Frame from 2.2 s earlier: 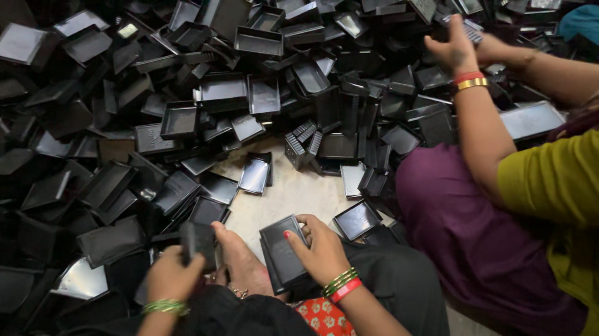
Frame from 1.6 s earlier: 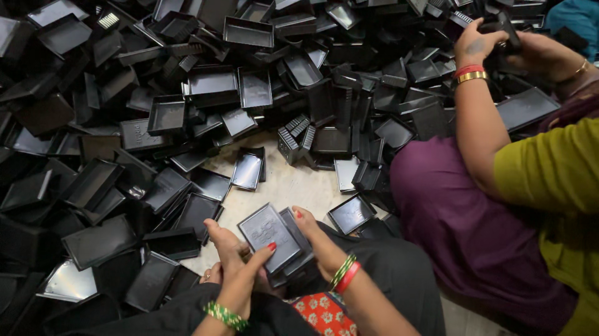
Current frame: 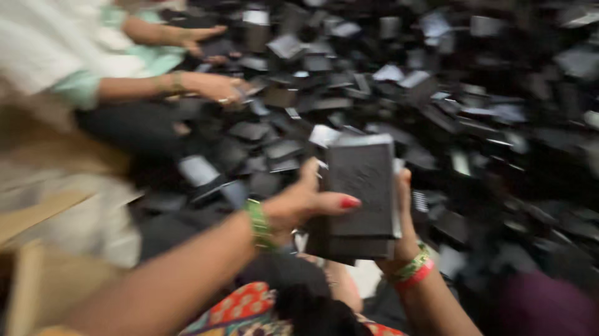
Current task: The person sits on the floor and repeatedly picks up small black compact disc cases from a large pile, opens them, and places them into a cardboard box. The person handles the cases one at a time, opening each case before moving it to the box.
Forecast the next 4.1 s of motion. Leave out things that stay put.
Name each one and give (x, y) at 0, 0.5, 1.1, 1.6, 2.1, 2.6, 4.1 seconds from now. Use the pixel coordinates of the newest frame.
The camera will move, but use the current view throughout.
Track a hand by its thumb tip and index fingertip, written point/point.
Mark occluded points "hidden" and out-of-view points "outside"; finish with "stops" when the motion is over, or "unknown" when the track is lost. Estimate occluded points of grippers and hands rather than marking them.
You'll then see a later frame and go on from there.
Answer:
glossy black case lid: (367, 207) (367, 207) (367, 207) (362, 211) (327, 194) (334, 239) (353, 240)
black plastic case tray: (437, 301) (437, 301) hidden hidden (401, 269) (391, 242) (371, 242)

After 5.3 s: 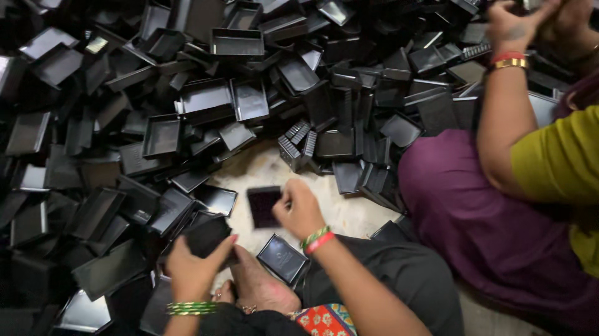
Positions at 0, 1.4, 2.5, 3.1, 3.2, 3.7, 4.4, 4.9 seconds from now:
black plastic case tray: (265, 206) (240, 221) hidden hidden hidden hidden hidden hidden
glossy black case lid: (207, 238) (231, 217) (282, 232) (290, 236) stops
ribbed black case tray: (310, 145) (310, 145) (310, 145) (311, 140) (324, 134) (319, 210) (246, 240) (247, 242)
glossy black case lid: hidden hidden (206, 233) (206, 233) (206, 233) (204, 239) (203, 235) (231, 239)
left hand: (226, 237)/(202, 233) (232, 229)/(222, 211) (288, 227)/(267, 222) (203, 244)/(177, 230) (205, 240)/(181, 228) (191, 240)/(178, 239) (224, 241)/(188, 229) (222, 237)/(234, 220)
right hand: (281, 202)/(287, 198) (246, 227)/(239, 200) (292, 237)/(297, 229) (306, 145)/(315, 147) (319, 147)/(324, 148) (307, 221)/(318, 190) (251, 226)/(252, 202) (241, 229)/(240, 204)

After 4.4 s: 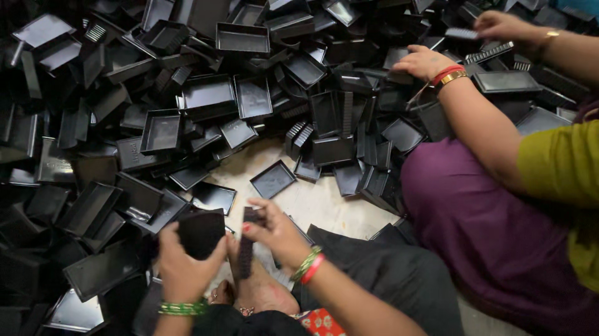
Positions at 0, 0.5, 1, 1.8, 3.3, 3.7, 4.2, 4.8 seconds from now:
glossy black case lid: (201, 234) (231, 239) (231, 241) (244, 247) (299, 239) stops
ribbed black case tray: (273, 180) (273, 180) (273, 180) (273, 180) (232, 241) (235, 261) (233, 264) (223, 259)
glossy black case lid: hidden (203, 238) (203, 238) (203, 238) (208, 262) (214, 277) (217, 272) (209, 267)
left hand: (222, 240)/(185, 228) (221, 236)/(233, 219) (198, 231)/(239, 229) (232, 230)/(237, 237) (183, 238)/(206, 237) (201, 241)/(200, 240) (212, 245)/(216, 236) (192, 244)/(216, 230)
right hand: (250, 226)/(251, 201) (241, 228)/(240, 203) (226, 248)/(233, 214) (249, 235)/(255, 222) (227, 242)/(239, 221) (235, 251)/(228, 238) (225, 262)/(225, 233) (223, 259)/(220, 232)

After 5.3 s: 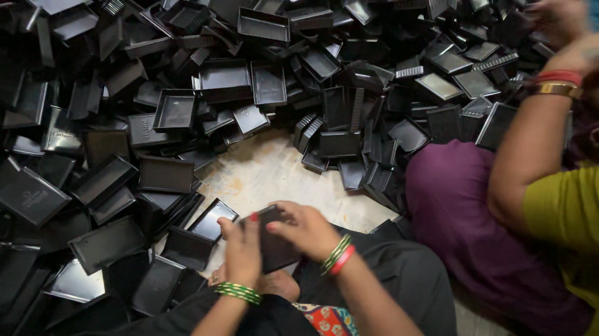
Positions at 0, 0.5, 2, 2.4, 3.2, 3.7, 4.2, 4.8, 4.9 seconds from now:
glossy black case lid: (272, 239) (283, 223) (284, 231) stops
ribbed black case tray: hidden hidden hidden hidden (333, 180) (327, 150) (344, 161) (312, 180) (315, 178)
glossy black case lid: hidden hidden hidden hidden hidden (290, 163) (335, 164) (307, 180) (310, 178)
black plastic case half: hidden (341, 143) (297, 134) (313, 171) (303, 169) hidden hidden hidden hidden
left hand: (259, 217)/(244, 214) (285, 216)/(272, 220) (223, 292)/(221, 269) (213, 286)/(207, 260) (119, 244)/(122, 210) (280, 143)/(282, 148) (330, 161)/(327, 152) (309, 173)/(307, 157) (311, 171)/(309, 156)
right hand: (275, 226)/(272, 208) (294, 215)/(300, 215) (316, 120)/(314, 113) (334, 180)/(336, 173) (338, 175)/(332, 164) (324, 163)/(327, 135) (353, 168)/(342, 142) (321, 184)/(310, 155) (331, 180)/(316, 154)

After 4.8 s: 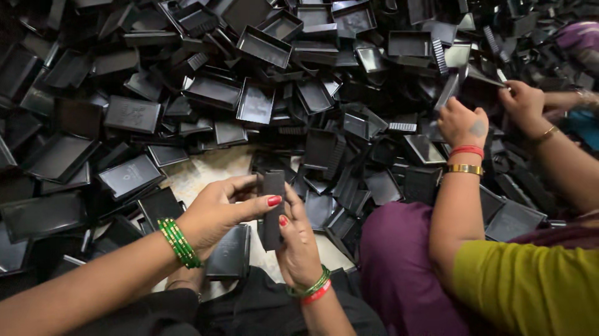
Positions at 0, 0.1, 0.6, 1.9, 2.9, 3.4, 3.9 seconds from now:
glossy black case lid: (262, 210) (265, 209) (258, 201) (231, 260) stops
black plastic case half: hidden hidden hidden (168, 192) (170, 241) (182, 208) (176, 158)
black plastic case tray: hidden hidden hidden (285, 204) (286, 211) (280, 203) (266, 204)
left hand: (269, 203)/(276, 185) (271, 201)/(279, 184) (268, 203)/(266, 188) (175, 219)/(164, 213) (182, 255)/(151, 223) (190, 206)/(181, 182) (168, 187)/(171, 176)
right hand: (281, 216)/(282, 183) (291, 214)/(288, 183) (267, 228)/(274, 190) (293, 191)/(305, 175) (276, 228)/(288, 205) (271, 222)/(288, 196) (264, 222)/(271, 186)

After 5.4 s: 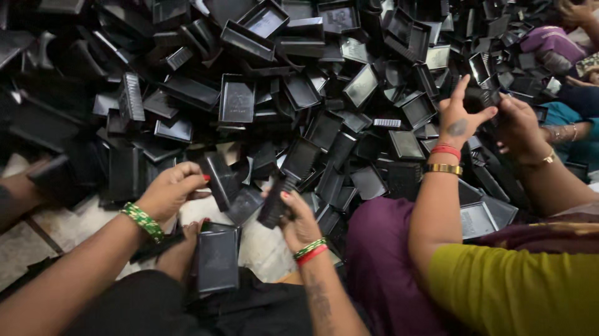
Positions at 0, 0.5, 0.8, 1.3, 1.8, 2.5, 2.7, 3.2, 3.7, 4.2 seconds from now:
black plastic case tray: (275, 203) (265, 182) (257, 182) (245, 181) (251, 178) hidden hidden hidden hidden hidden
glossy black case lid: (221, 180) (234, 178) (227, 181) (230, 190) (239, 185) (225, 222) (211, 259) (219, 257) stops
black plastic case tray: hidden hidden hidden hidden hidden hidden (245, 203) (245, 203) (246, 205) (269, 168)
glossy black case lid: hidden (150, 182) (150, 182) (150, 182) (150, 182) (150, 182) (150, 182) (150, 173) (157, 160) (240, 179)
left hand: (208, 178)/(209, 179) (231, 166)/(208, 162) (240, 180)/(211, 163) (231, 174)/(239, 162) (239, 179)/(237, 156) (233, 199)/(217, 210) (229, 237)/(207, 229) (186, 179)/(133, 172) (179, 176)/(143, 165) (237, 179)/(242, 171)
right hand: (285, 194)/(277, 187) (263, 179)/(255, 169) (256, 185)/(245, 180) (246, 176)/(255, 154) (259, 175)/(263, 150) (243, 217)/(235, 213) (233, 253)/(231, 241) (257, 215)/(264, 191) (248, 221)/(251, 191) (251, 174)/(289, 155)

